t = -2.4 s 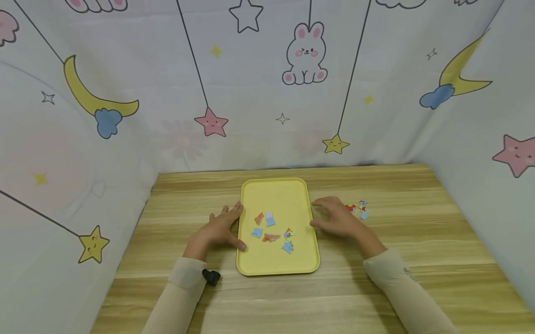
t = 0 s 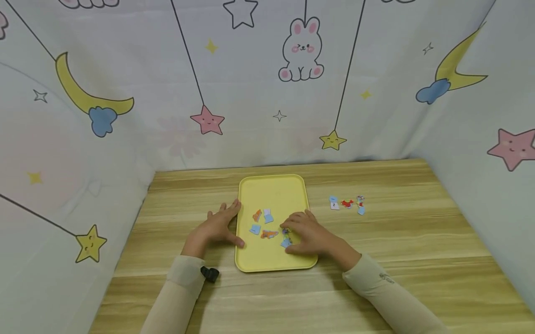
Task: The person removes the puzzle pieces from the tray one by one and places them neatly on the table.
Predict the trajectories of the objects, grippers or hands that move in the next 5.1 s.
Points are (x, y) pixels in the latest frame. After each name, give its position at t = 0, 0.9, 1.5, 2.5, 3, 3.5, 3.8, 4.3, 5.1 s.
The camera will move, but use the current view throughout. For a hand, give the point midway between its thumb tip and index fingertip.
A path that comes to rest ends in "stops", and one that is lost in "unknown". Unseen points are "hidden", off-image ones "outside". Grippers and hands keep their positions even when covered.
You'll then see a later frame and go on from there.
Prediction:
blue and yellow puzzle piece: (286, 238) (290, 236) (293, 232) (317, 205) (326, 204) (337, 203) (345, 204) (356, 203) (369, 204)
right hand: (279, 237) (280, 234) (285, 228) (309, 201) (319, 199) (331, 198) (337, 197) (347, 197) (360, 198)

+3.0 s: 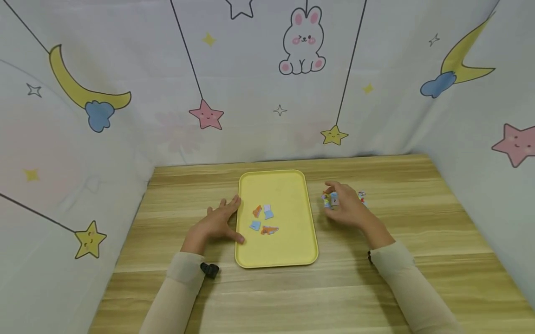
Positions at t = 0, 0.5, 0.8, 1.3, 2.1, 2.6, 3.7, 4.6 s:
blue and yellow puzzle piece: (327, 200) (338, 199) (346, 200) (357, 200) (370, 201) (375, 200) (375, 201) (376, 205)
right hand: (320, 195) (332, 194) (338, 194) (348, 193) (361, 195) (366, 195) (361, 198) (325, 197)

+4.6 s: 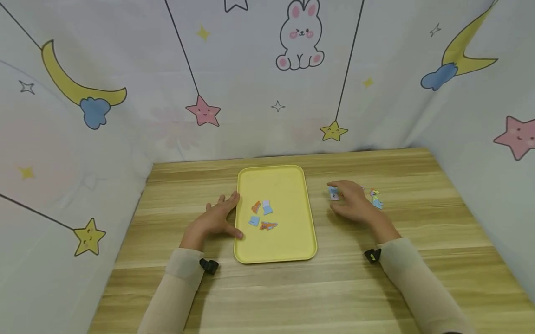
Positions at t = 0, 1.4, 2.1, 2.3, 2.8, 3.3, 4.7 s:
blue and white puzzle piece: (267, 207) (267, 207) (267, 207) (267, 207) (267, 207) (267, 212) (279, 210)
right hand: (324, 193) (287, 201) (272, 208) (267, 208) (263, 209) (259, 214) (273, 211)

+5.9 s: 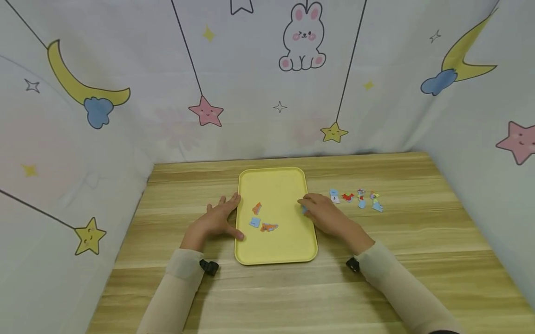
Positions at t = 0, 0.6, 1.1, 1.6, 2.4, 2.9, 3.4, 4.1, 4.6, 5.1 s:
blue and white puzzle piece: (304, 208) (314, 209) (322, 214) (326, 218) stops
right hand: (297, 207) (307, 208) (314, 212) (316, 213) (289, 216) (278, 221) (267, 228) (259, 233) stops

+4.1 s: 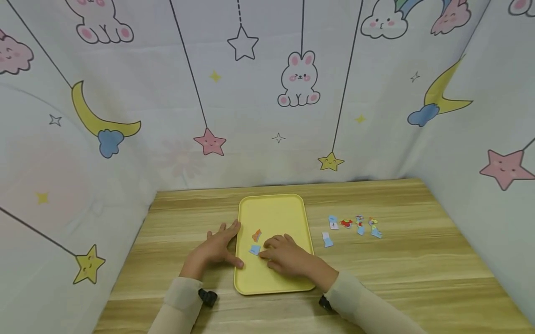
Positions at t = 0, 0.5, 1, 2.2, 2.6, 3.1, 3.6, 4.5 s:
right hand: (259, 257) (262, 259) (261, 256) (273, 247) (281, 241) (287, 235) (298, 232) (320, 232)

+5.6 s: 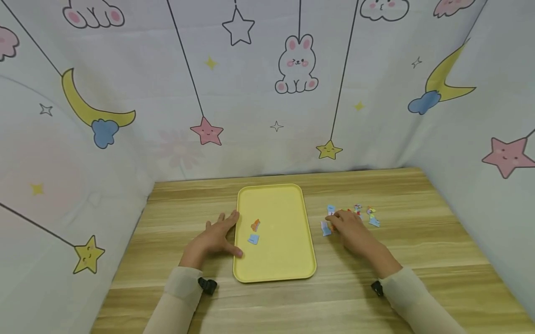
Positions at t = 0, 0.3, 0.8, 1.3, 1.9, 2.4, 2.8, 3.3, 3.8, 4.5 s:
right hand: (326, 222) (321, 221) (306, 221) (291, 224) (280, 228) (275, 231) (267, 234) (256, 239) (253, 241) (247, 245)

